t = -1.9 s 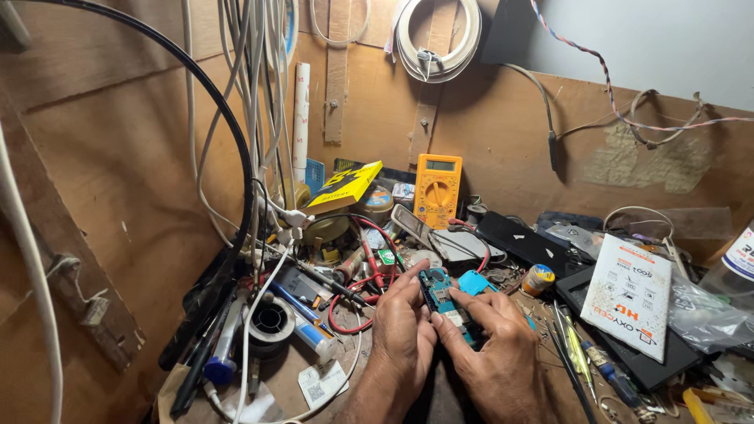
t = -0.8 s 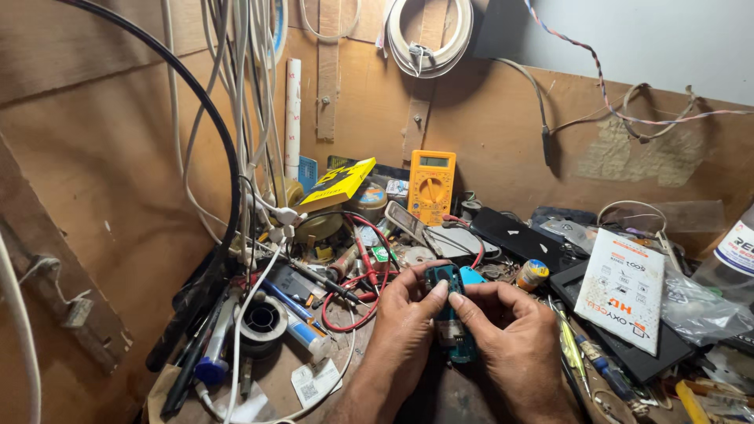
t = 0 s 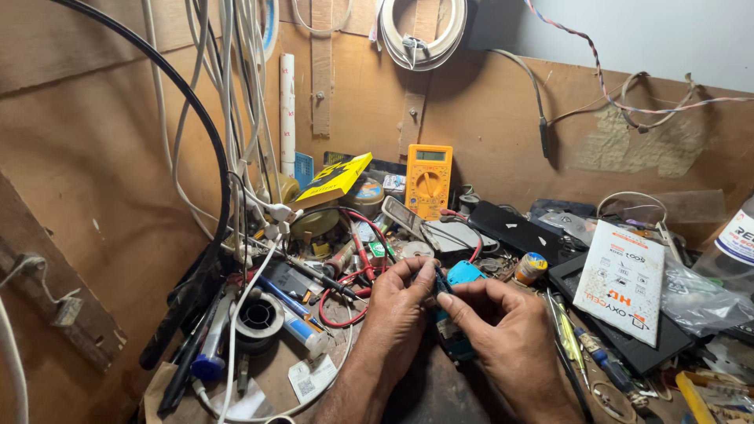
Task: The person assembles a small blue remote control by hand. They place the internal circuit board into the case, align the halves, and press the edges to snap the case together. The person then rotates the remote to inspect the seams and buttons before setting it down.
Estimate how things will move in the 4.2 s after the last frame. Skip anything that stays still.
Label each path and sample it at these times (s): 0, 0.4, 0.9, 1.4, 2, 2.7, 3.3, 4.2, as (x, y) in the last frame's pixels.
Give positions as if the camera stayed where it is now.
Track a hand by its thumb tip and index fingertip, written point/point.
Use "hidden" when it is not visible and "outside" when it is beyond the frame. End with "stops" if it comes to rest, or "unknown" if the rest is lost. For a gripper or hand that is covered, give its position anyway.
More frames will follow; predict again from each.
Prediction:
black front case with circuit board: (448, 313) (448, 322) (445, 321) (448, 321) (462, 291) (459, 302) stops
left hand: (430, 261)/(439, 262) (439, 267)/(445, 267) (435, 267)/(437, 265) (442, 268)/(441, 265) (457, 303)/(461, 282) (451, 302)/(453, 285) (450, 294)/(442, 280) (447, 288)/(447, 285)
right hand: (446, 302)/(448, 294) (447, 301)/(449, 299) (450, 299)/(445, 298) (453, 305)/(455, 307) (479, 296)/(477, 272) (470, 301)/(465, 290) (500, 274)/(470, 280) (498, 281)/(484, 273)

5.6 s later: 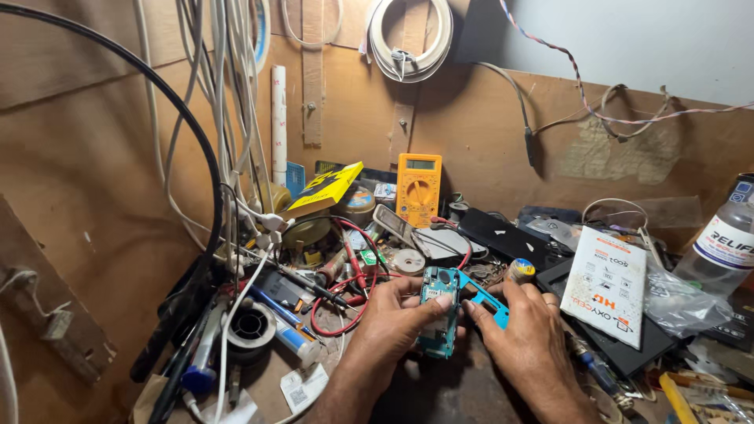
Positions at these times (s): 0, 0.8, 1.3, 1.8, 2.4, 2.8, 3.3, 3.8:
black front case with circuit board: (438, 312) (421, 308) (432, 309) (427, 301) (445, 308) (455, 308) (434, 285) (437, 290)
blue plastic back case: (483, 299) (483, 300) (477, 300) (460, 304) (493, 291) (496, 296) (458, 294) (456, 294)
left hand: (446, 301)/(446, 293) (425, 288)/(415, 283) (434, 292)/(428, 281) (429, 291)/(427, 280) (431, 288)/(432, 276) (442, 296)/(443, 276) (418, 254)/(448, 274) (425, 255)/(449, 274)
right hand: (472, 308)/(493, 295) (498, 288)/(496, 283) (494, 290)/(479, 282) (447, 325)/(451, 290) (514, 280)/(479, 284) (516, 289)/(493, 285) (448, 307)/(467, 280) (446, 305)/(463, 279)

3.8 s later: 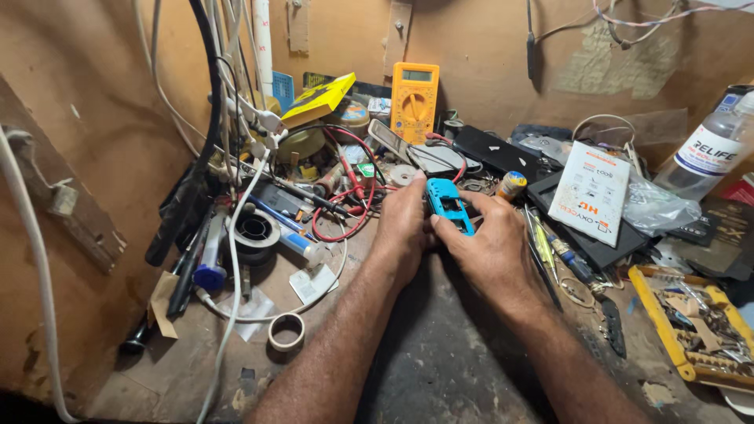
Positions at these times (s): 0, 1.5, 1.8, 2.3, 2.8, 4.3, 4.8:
blue plastic back case: (449, 207) (447, 224) (449, 224) (450, 226) (448, 234) (447, 211) (436, 197)
left hand: (418, 174)/(440, 193) (443, 203)/(447, 191) (445, 187)/(443, 190) (443, 190)/(439, 194) (442, 188)/(438, 204) (444, 206)/(437, 203) (433, 194)/(426, 190)
right hand: (439, 219)/(454, 196) (453, 194)/(447, 199) (457, 189)/(449, 195) (462, 185)/(455, 195) (459, 188)/(455, 203) (465, 194)/(463, 206) (452, 206)/(454, 212)

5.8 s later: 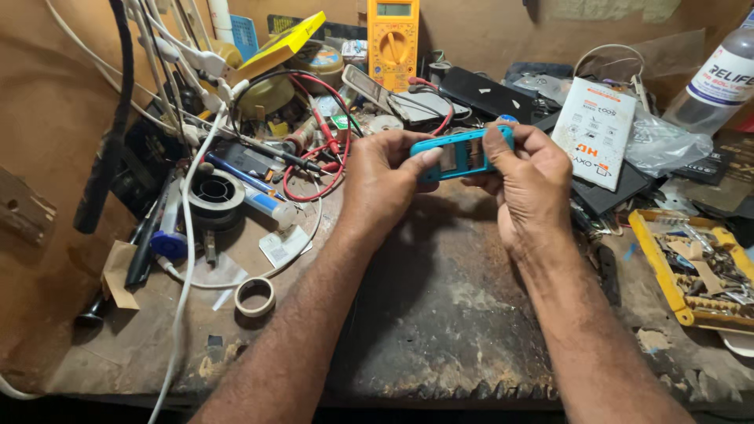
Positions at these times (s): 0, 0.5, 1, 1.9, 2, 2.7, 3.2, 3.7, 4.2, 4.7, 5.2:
black front case with circuit board: hidden (444, 165) (428, 167) (426, 161) (424, 160) hidden hidden hidden hidden hidden (439, 190)
blue plastic back case: (459, 154) (452, 156) (432, 150) (426, 142) (383, 148) (450, 156) (442, 166) (443, 169) (443, 176) (440, 169) (448, 184)
left hand: (439, 152)/(439, 141) (436, 146)/(437, 130) (417, 149)/(413, 128) (416, 135)/(406, 140) (405, 128)/(396, 129) (429, 137)/(430, 137) (430, 150)/(427, 143) (433, 147)/(426, 144) (427, 157)/(416, 157) (427, 171)/(423, 161) (432, 192)/(435, 174)
right hand: (492, 127)/(491, 129) (489, 131)/(463, 151) (440, 158)/(441, 153) (431, 155)/(437, 140) (410, 172)/(428, 138) (472, 130)/(466, 151) (437, 157)/(442, 156) (443, 159)/(449, 159) (431, 169)/(436, 160) (440, 165)/(446, 155) (441, 191)/(446, 173)

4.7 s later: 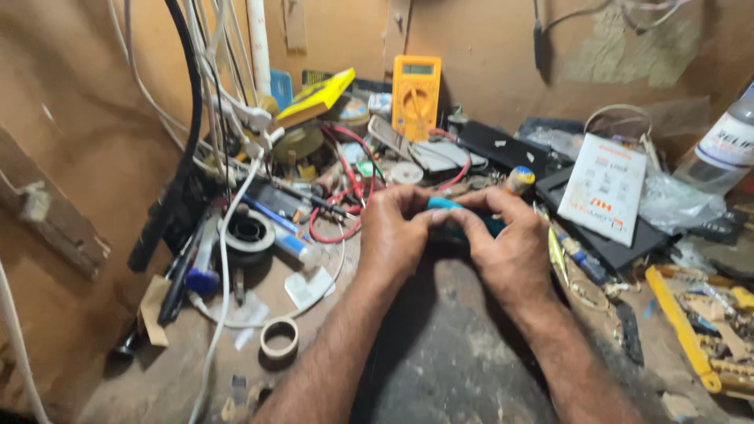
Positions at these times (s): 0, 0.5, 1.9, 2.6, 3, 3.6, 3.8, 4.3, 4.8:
black front case with circuit board: hidden (455, 234) hidden (422, 212) (413, 207) stops
blue plastic back case: (457, 214) (464, 229) (452, 239) (436, 197) (429, 206) (436, 214) (435, 210) stops
left hand: (443, 215)/(440, 205) (447, 235)/(451, 218) (448, 209)/(466, 221) (420, 202)/(414, 181) (425, 184)/(424, 186) (419, 182)/(421, 186) (416, 182)/(419, 183) (424, 184)/(420, 190) (427, 187)/(419, 189)
right hand: (458, 211)/(463, 201) (457, 236)/(463, 218) (475, 240)/(467, 216) (460, 224)/(445, 227) (445, 233)/(436, 226) (455, 222)/(437, 222) (456, 221)/(436, 222) (448, 226)/(450, 216) (449, 229)/(451, 220)

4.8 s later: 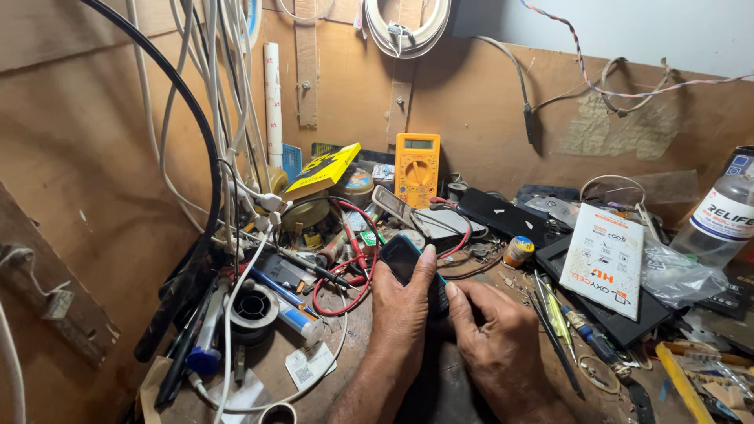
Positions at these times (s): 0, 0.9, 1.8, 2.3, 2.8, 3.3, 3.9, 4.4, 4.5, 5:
black front case with circuit board: (412, 273) (456, 288) (460, 299) hidden hidden hidden (469, 304) hidden hidden hidden
blue plastic back case: (434, 272) (456, 282) (464, 294) (457, 288) (467, 296) (471, 295) (472, 297) (458, 289) (455, 289) (476, 300)
left hand: (429, 253)/(421, 253) (423, 254)/(440, 268) (436, 254)/(454, 277) (443, 255)/(457, 274) (443, 254)/(455, 277) (443, 258)/(457, 272) (434, 256)/(453, 268) (448, 267)/(458, 278) (447, 269)/(457, 278) (446, 274)/(453, 276)
right hand: (452, 295)/(454, 285) (478, 299)/(473, 274) (470, 288)/(461, 275) (470, 299)/(456, 282) (458, 300)/(460, 280) (459, 297)/(459, 276) (458, 303)/(466, 279) (461, 301)/(461, 281) (460, 301)/(459, 283) (455, 298)/(460, 285)

